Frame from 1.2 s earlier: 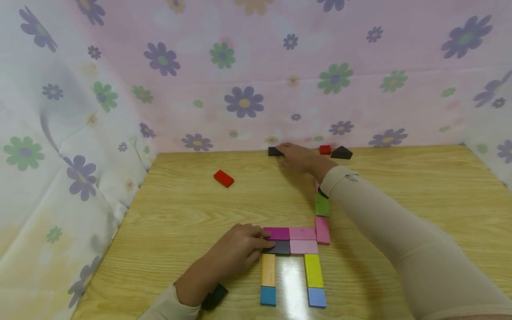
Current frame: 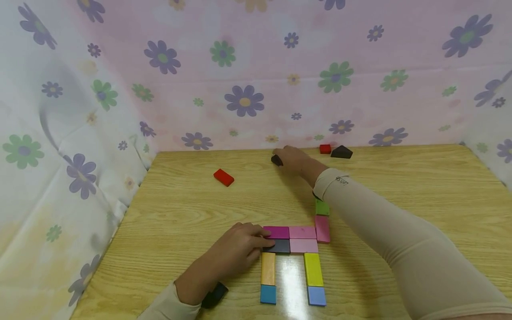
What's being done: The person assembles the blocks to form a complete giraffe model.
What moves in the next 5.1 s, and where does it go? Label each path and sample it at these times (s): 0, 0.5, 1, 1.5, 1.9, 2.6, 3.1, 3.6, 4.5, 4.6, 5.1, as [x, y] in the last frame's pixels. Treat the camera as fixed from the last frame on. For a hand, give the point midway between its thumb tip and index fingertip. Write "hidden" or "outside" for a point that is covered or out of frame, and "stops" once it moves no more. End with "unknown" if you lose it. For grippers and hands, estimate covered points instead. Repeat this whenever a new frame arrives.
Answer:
black rectangular block: [277, 160] [292, 151] [312, 154] [318, 163] stops
right hand: [280, 162] [297, 154] [318, 158] [322, 161] [326, 152] [329, 151] [328, 151] [333, 147] [339, 151] [340, 151] [322, 217]

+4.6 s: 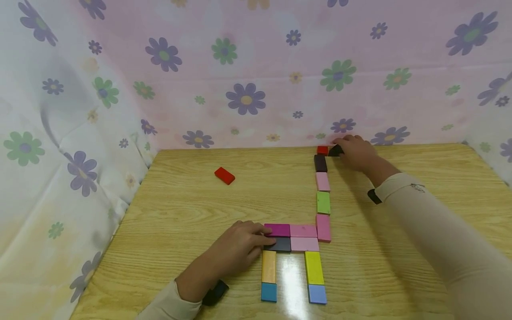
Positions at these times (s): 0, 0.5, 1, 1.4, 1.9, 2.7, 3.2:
left hand: [274, 244] [275, 245] [274, 238] [244, 190] [229, 175] [234, 179] unknown
right hand: [341, 150] [323, 216] [314, 250] unknown

